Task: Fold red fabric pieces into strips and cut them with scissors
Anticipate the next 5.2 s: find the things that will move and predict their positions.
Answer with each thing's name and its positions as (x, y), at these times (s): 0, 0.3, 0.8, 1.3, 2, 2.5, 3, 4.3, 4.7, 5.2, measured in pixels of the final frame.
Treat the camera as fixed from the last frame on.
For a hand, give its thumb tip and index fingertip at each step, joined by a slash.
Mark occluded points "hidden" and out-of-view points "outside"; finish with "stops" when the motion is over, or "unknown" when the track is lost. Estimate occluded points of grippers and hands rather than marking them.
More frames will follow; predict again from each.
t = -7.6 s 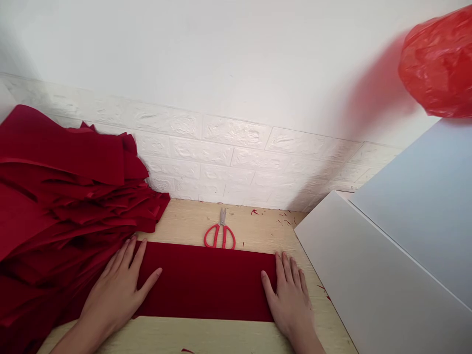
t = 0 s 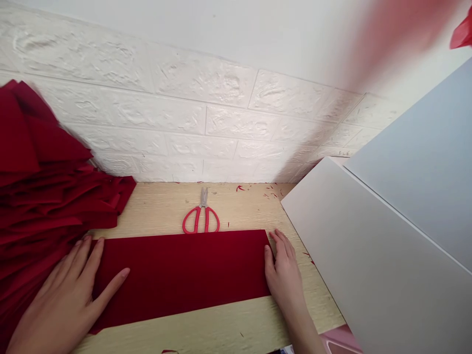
left hand: (105, 278)/(103, 246) (113, 275)/(96, 240) (119, 276)/(98, 242) (122, 273)/(97, 240) (120, 272)/(111, 238) (174, 241)/(178, 234) (182, 235)/(183, 239) (149, 254)/(152, 236) (128, 272)/(128, 236) (129, 272)/(127, 236)
right hand: (269, 246)/(267, 233) (270, 246)/(266, 234) (273, 251)/(262, 230) (273, 252)/(266, 230) (273, 253)/(261, 231) (237, 238)/(231, 231) (226, 234)/(221, 237) (238, 235)/(239, 216) (240, 235)/(239, 217) (286, 230)/(274, 222)

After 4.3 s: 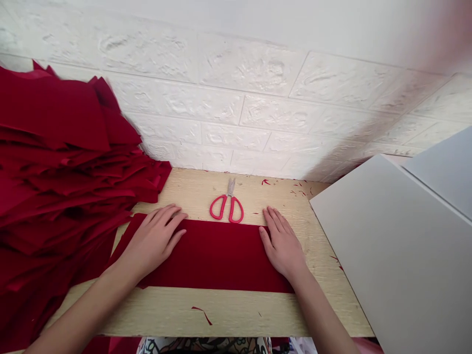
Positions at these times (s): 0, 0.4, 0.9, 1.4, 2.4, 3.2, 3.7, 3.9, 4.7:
left hand: (183, 230)/(185, 216) (166, 241)/(167, 213) (167, 242)/(166, 213) (167, 239)/(163, 211) (158, 243)/(152, 211) (158, 242)/(150, 210) (159, 243)/(153, 212) (156, 244)/(158, 220) (143, 263)/(151, 265)
right hand: (262, 227)/(264, 210) (264, 228)/(263, 211) (316, 230)/(302, 220) (268, 258)/(277, 229) (269, 255)/(281, 231) (270, 254)/(283, 229) (270, 254)/(283, 230) (270, 254)/(280, 230) (248, 298)/(256, 262)

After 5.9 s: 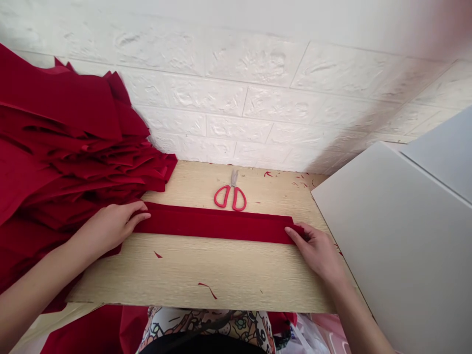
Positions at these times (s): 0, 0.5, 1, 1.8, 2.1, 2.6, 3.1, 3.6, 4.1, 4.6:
left hand: (146, 212)/(145, 215) (149, 208)/(144, 216) (146, 205)/(132, 207) (150, 205)/(141, 214) (148, 207)/(136, 216) (148, 207)/(138, 217) (146, 204)/(137, 211) (141, 212)/(147, 206) (191, 220)/(199, 212) (225, 245)/(232, 217)
right hand: (286, 227)/(285, 233) (284, 219)/(284, 224) (285, 220)/(288, 228) (287, 223)/(292, 233) (289, 222)/(290, 230) (294, 224)/(294, 228) (296, 224)/(293, 221) (295, 222)/(288, 221) (296, 225)/(288, 224) (296, 225)/(289, 225)

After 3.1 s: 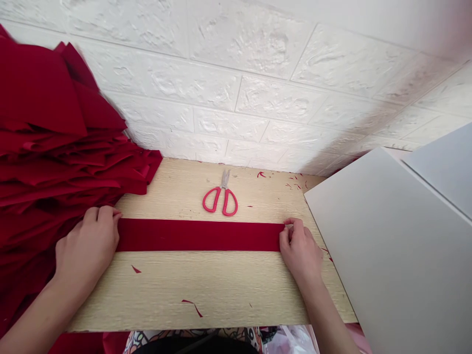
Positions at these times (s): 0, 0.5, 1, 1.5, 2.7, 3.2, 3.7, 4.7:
left hand: (120, 212)/(111, 217) (114, 221)/(124, 211) (172, 231)/(184, 220) (212, 254)/(221, 224) (117, 261)/(129, 255) (223, 289)/(226, 246) (183, 269)/(189, 237) (266, 230)/(270, 223)

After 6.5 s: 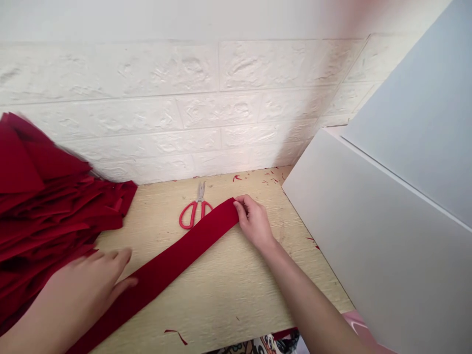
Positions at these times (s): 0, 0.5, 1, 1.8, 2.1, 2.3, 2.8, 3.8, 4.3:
long red fabric piece: (159, 273) (161, 266) (161, 261) (159, 264) (158, 260) (157, 258) (156, 260) (153, 265) (132, 269)
left hand: (132, 277)/(119, 284) (226, 205)/(226, 215) (222, 203)/(218, 215) (223, 206)/(225, 213) (225, 210)/(227, 214) (222, 209)/(228, 211) (225, 210)/(229, 209) (219, 205)/(222, 211) (211, 194)/(217, 200)
right hand: (238, 203)/(233, 206) (232, 204)/(229, 204) (232, 209)/(232, 217) (231, 206)/(231, 211) (235, 209)/(230, 210) (237, 209)/(230, 211) (236, 208)/(230, 210) (237, 201)/(241, 215) unknown

